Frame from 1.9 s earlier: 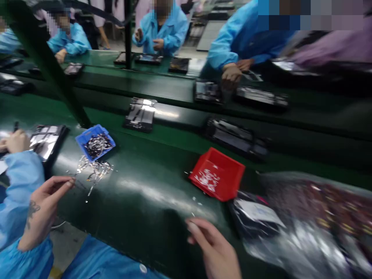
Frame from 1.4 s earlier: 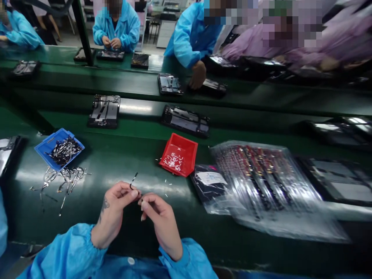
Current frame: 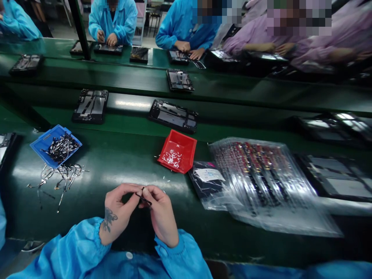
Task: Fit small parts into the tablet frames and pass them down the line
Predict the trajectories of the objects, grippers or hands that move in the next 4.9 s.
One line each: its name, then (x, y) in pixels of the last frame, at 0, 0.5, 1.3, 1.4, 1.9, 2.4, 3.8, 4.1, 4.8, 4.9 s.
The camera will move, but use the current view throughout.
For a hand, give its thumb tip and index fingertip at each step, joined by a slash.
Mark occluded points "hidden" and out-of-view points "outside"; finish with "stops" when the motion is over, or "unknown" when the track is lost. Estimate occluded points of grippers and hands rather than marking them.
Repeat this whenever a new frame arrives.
black tablet frame with silver panels: (173, 115) (173, 115) (173, 115) (173, 115) (173, 115) (173, 115) (145, 119) (144, 113) (132, 200) (132, 200)
thin black flex cable: (143, 199) (171, 153) (184, 149) (183, 150) (185, 149) (180, 153) (195, 168) (201, 175) (134, 191) (123, 193)
left hand: (139, 192)/(140, 192) (181, 165)/(170, 158) (185, 152)/(188, 152) (182, 154)/(188, 154) (184, 158)/(185, 156) (180, 155)/(184, 158) (141, 111)/(137, 108) (138, 105)/(134, 100) (120, 204)/(116, 201) (116, 204)/(111, 205)
right hand: (143, 188)/(141, 196) (184, 163)/(182, 155) (190, 156)/(182, 150) (186, 156)/(180, 152) (187, 143)/(185, 150) (184, 157)/(178, 156) (198, 170)/(196, 171) (200, 175)/(193, 177) (135, 194)/(142, 202) (123, 195)/(130, 200)

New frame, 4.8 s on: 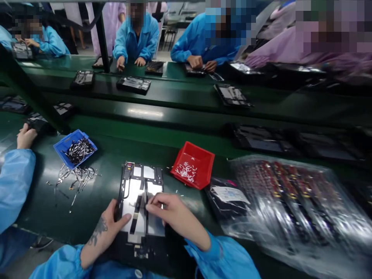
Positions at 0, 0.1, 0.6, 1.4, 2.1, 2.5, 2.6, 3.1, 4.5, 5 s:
black tablet frame with silver panels: (141, 211) (141, 211) (141, 210) (141, 210) (141, 210) (141, 210) (141, 210) (141, 210) (138, 114) (115, 115)
thin black flex cable: (145, 201) (134, 202) (124, 200) (122, 197) (127, 192) (127, 192) (127, 192) (128, 188) hidden hidden
left hand: (129, 213)/(125, 210) (125, 213)/(120, 213) (120, 201)/(117, 205) (119, 202)/(118, 201) (118, 203)/(130, 199) (118, 204)/(129, 200) (118, 204)/(129, 199) (117, 202)/(129, 199) (128, 136)/(129, 122) (69, 189)/(70, 191)
right hand: (146, 205)/(153, 214) (134, 204)/(140, 210) (129, 199)/(131, 202) (125, 194)/(123, 194) (130, 187)/(130, 189) (130, 187)/(132, 187) (130, 187)/(134, 185) (133, 178)/(134, 180) unknown

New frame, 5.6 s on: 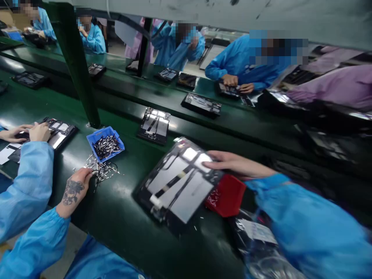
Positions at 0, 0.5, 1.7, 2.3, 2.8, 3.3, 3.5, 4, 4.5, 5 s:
black tablet frame with silver panels: (177, 184) (159, 201) stops
thin black flex cable: (95, 174) (91, 167) (168, 212) (171, 210) (182, 211) (195, 220) (187, 224) (186, 224) (194, 221) (219, 203)
left hand: (91, 173)/(93, 173) (87, 172)/(88, 170) (165, 223)/(158, 228) (172, 225)/(162, 224) (185, 223)/(178, 223) (185, 226)/(182, 227) (182, 225)/(181, 229) (182, 224)/(181, 230) (195, 228)/(185, 225) (224, 217)/(212, 203)
right hand: (206, 162)/(201, 161) (170, 172)/(172, 168) (261, 265)/(253, 265) outside (211, 242)/(212, 245) (191, 236)/(205, 251) (191, 235)/(202, 253) (188, 232)/(200, 250) (192, 228)/(204, 243) (259, 216)/(241, 204)

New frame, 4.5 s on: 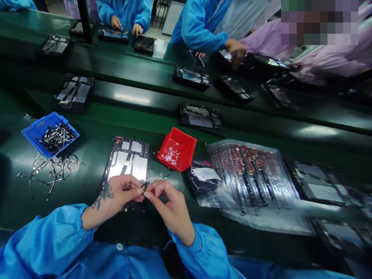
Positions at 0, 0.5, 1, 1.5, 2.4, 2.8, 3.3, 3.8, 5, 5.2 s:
thin black flex cable: (149, 184) (167, 162) (193, 146) (179, 150) (176, 149) (172, 148) (139, 152) (117, 166) (111, 167) (114, 166)
left hand: (147, 191)/(143, 190) (171, 172)/(163, 163) (194, 151)/(188, 152) (177, 151)/(180, 153) (173, 151)/(176, 154) (167, 150)/(170, 151) (139, 152)/(140, 145) (110, 166)/(111, 166) (111, 171)/(107, 172) (112, 170)/(108, 172)
right hand: (147, 192)/(158, 200) (193, 162)/(183, 157) (201, 142)/(195, 141) (184, 151)/(180, 155) (180, 153)/(175, 152) (186, 149)/(183, 154) (135, 155)/(133, 161) (117, 166)/(121, 171) (113, 164)/(111, 166) (116, 161)/(116, 164)

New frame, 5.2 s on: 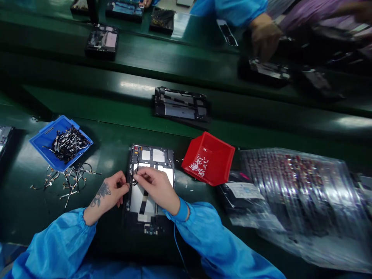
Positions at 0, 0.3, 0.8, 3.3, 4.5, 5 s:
black tablet frame with silver panels: (149, 190) (149, 190) (149, 190) (137, 104) (114, 107) (114, 107)
black tablet frame with silver panels: (181, 105) (181, 105) (181, 105) hidden (152, 192) (155, 200)
left hand: (129, 184)/(125, 186) (128, 184)/(127, 186) (127, 187)/(140, 181) (130, 126)/(133, 112) (81, 177)/(84, 180) (72, 174)/(75, 171)

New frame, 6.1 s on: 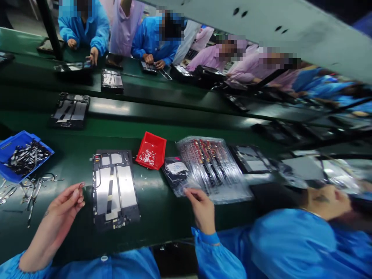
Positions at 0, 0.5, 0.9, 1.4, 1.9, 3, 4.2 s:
thin black flex cable: (85, 185) (110, 179) (120, 192) (129, 206) (130, 210) (155, 152) (150, 150)
left hand: (81, 192)/(80, 186) (113, 190)/(110, 193) (119, 192)/(116, 191) (116, 197)/(120, 197) (116, 199)/(121, 199) (154, 153)/(154, 154) (147, 154)/(151, 156)
right hand: (184, 189)/(185, 191) (129, 202)/(132, 205) (117, 198)/(121, 201) (119, 199)/(124, 203) (119, 200)/(125, 202) (156, 145)/(156, 147) (156, 148)/(155, 154)

